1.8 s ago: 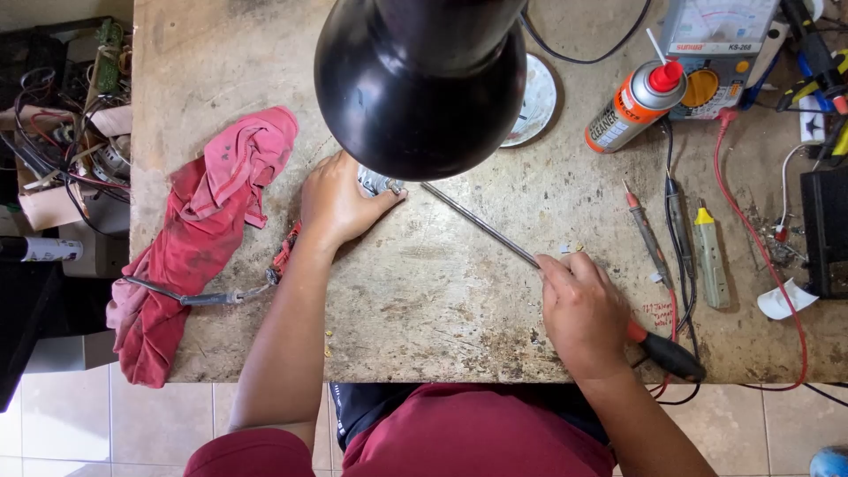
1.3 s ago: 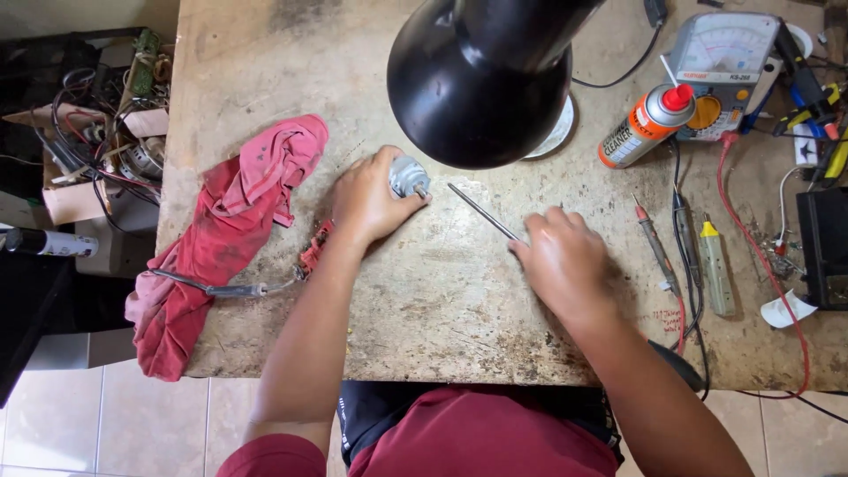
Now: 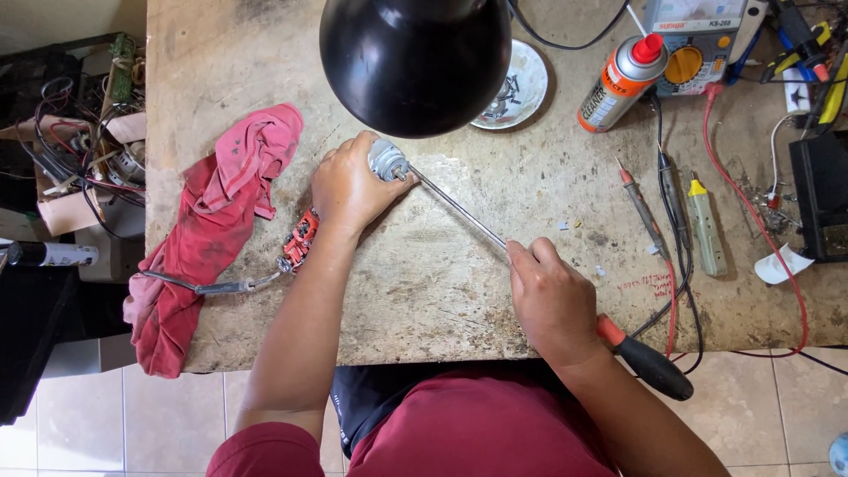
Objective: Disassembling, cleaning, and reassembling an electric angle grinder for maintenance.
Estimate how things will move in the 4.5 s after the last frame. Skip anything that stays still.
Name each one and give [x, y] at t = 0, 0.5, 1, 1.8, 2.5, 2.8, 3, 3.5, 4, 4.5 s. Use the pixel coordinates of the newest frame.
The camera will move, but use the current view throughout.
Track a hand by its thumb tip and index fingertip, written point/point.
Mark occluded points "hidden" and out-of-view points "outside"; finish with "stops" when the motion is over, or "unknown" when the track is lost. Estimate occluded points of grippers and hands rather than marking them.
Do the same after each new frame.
red angle grinder: [338, 203] [338, 204] [337, 203] [339, 206] [329, 196] [318, 188] [321, 201] [323, 201] [326, 198] [320, 203]
long screwdriver with red and black handle: [550, 281] [547, 280] [553, 276] [568, 269] [554, 244] [524, 251] [513, 250] [525, 257] stops
silver gearbox cover with spindle and gear: [388, 162] [389, 161] [388, 161] [389, 161] [361, 147] [364, 145] [370, 161] [372, 164] [372, 158] [365, 161]
left hand: [409, 182]/[378, 148] [410, 180]/[378, 149] [407, 181]/[376, 148] [407, 183]/[376, 151] [383, 184]/[344, 122] [376, 175]/[343, 134] [379, 189]/[363, 149] [379, 203]/[357, 149] [389, 203]/[343, 144] [385, 203]/[342, 145]
right hand: [512, 262]/[511, 254] [512, 255]/[511, 252] [517, 255]/[513, 246] [513, 242]/[508, 233] [517, 220]/[522, 206] [452, 153]/[462, 151] [450, 143]/[457, 145] [437, 143]/[440, 142] [386, 167]/[382, 117] [374, 184]/[367, 154]

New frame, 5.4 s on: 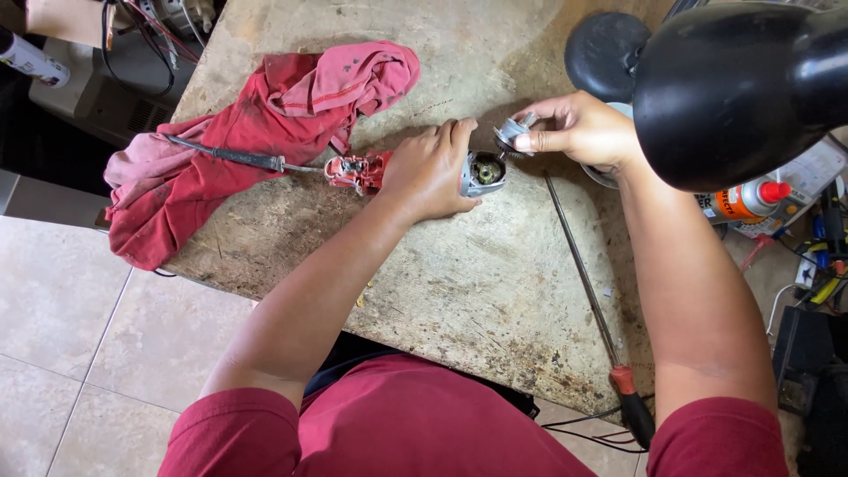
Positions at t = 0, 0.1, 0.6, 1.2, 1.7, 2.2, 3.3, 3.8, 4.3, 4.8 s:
silver gearbox cover with spindle and gear: [514, 136] [521, 144] [533, 157] [534, 166] [537, 168] [537, 168] [534, 152] [527, 151] [534, 88] [529, 98]
right hand: [517, 146]/[506, 136] [525, 153]/[519, 135] [538, 150]/[528, 152] [544, 154]/[525, 165] [550, 162]/[529, 164] [548, 158]/[530, 165] [531, 148]/[528, 139] [535, 140]/[526, 149] [524, 91]/[536, 86] [521, 85]/[542, 78]

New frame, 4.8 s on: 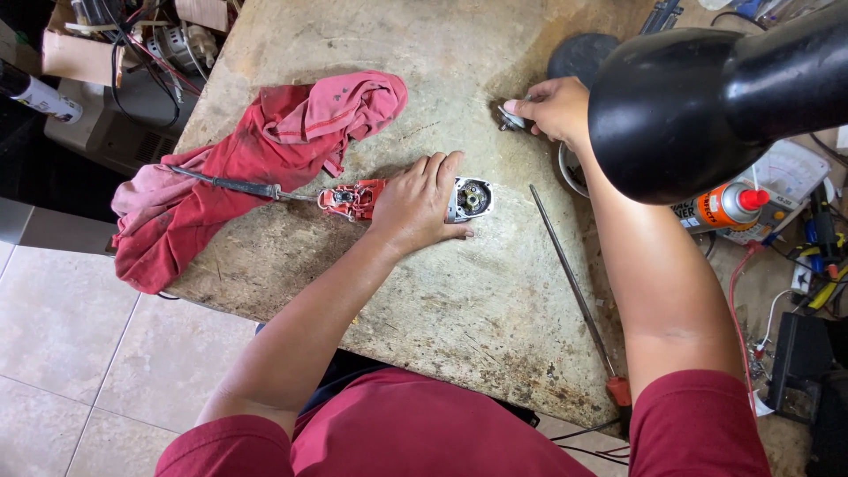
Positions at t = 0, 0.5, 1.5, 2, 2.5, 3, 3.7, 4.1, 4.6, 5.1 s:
red angle grinder: [404, 200] [403, 200] [409, 198] [410, 217] [408, 216] [410, 216] [399, 240] [391, 264] [384, 279] [382, 280]
silver gearbox cover with spindle and gear: [514, 117] [533, 111] hidden hidden hidden hidden [589, 163] stops
left hand: [472, 237]/[457, 156] [472, 237]/[457, 155] [448, 244]/[439, 176] [439, 266]/[448, 204] [445, 270]/[446, 204] [453, 273]/[444, 206] [421, 291]/[438, 218] [406, 294]/[424, 254] [395, 302]/[404, 285] [396, 315]/[406, 280]
right hand: [505, 105]/[526, 97] [534, 94]/[547, 80] [504, 232]/[523, 162] [447, 263]/[456, 204] [449, 260]/[457, 206] [453, 261]/[459, 207] [467, 294]/[463, 231] [490, 330]/[487, 287] [471, 338]/[472, 301] [454, 338]/[452, 311]

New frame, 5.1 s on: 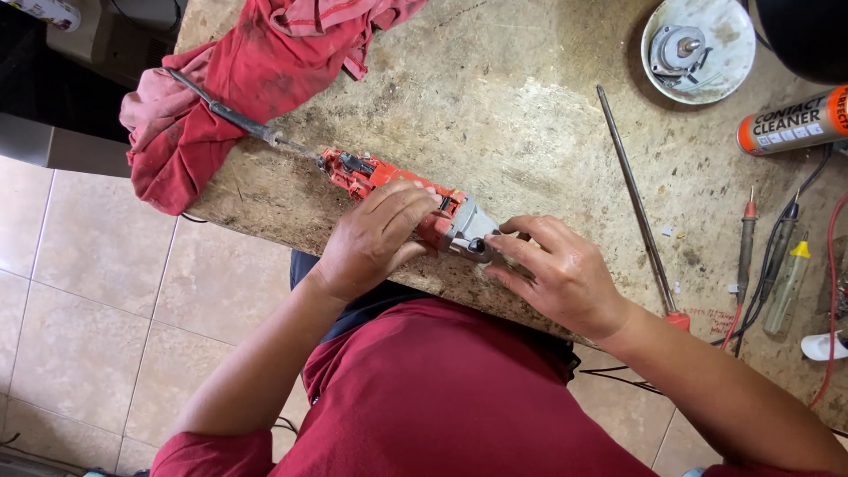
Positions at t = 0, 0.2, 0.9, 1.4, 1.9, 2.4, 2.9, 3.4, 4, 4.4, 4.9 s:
red angle grinder: [412, 203] [417, 191] [428, 160] [433, 145] [437, 141] [438, 129] [439, 128] [437, 133] [449, 143] [446, 150] [447, 162]
left hand: [427, 243]/[439, 202] [451, 234]/[447, 180] [474, 166]/[456, 148] [480, 118]/[460, 129] [485, 106]/[464, 125] [498, 137]/[474, 108] [469, 179]/[475, 104] [466, 183]/[470, 116] [336, 149]/[323, 119] [347, 143]/[348, 116] [368, 174]/[356, 132]
right hand: [492, 269]/[491, 238] [501, 245]/[502, 218] [519, 198]/[513, 177] [533, 156]/[518, 154] [535, 149]/[521, 144] [498, 179]/[509, 109] [487, 179]/[505, 111] [489, 185]/[507, 116] [496, 199]/[515, 128] [493, 199]/[518, 133] [497, 195]/[519, 134]

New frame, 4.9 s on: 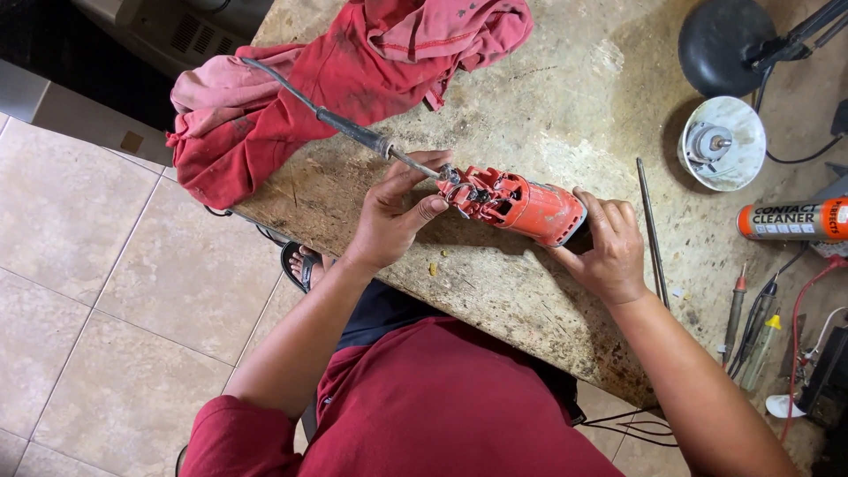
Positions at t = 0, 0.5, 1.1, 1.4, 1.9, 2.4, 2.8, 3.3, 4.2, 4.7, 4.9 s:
red angle grinder: [518, 205] [510, 196] [509, 196] [510, 197] [510, 197] [508, 188] [509, 176] [505, 160] stops
left hand: [453, 205]/[450, 165] [427, 185]/[428, 156] [422, 184]/[424, 157] [424, 186]/[424, 159] [424, 188]/[423, 161] [420, 188]/[414, 162] [423, 179]/[410, 180] [427, 161]/[415, 174] [421, 176]/[417, 165] stops
right hand: [545, 239]/[579, 190] [543, 236]/[576, 186] [541, 237]/[575, 186] [539, 235]/[574, 185] [540, 235]/[572, 183] [553, 232]/[581, 159] [567, 205]/[603, 137] [569, 164]/[590, 130] [568, 177]/[597, 135] stops

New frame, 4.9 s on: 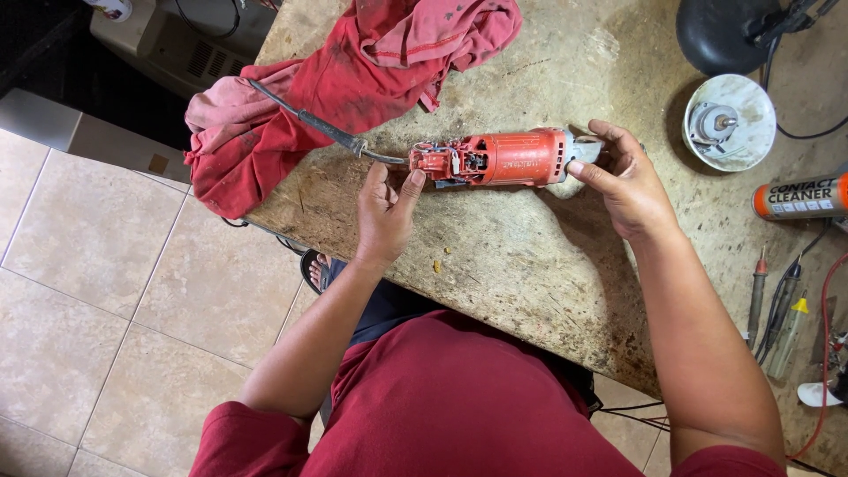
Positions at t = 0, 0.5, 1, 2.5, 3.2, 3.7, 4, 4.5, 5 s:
red angle grinder: [505, 156] [505, 157] [503, 152] [502, 149] [505, 157] [510, 174] [507, 176] [509, 183] [509, 191]
right hand: [565, 168]/[591, 124] [565, 166]/[590, 123] [569, 149]/[584, 123] [576, 133]/[583, 113] [576, 163]/[593, 131] [572, 205]/[598, 171] [571, 209]/[598, 176] [568, 225]/[595, 176] [567, 231]/[598, 195]

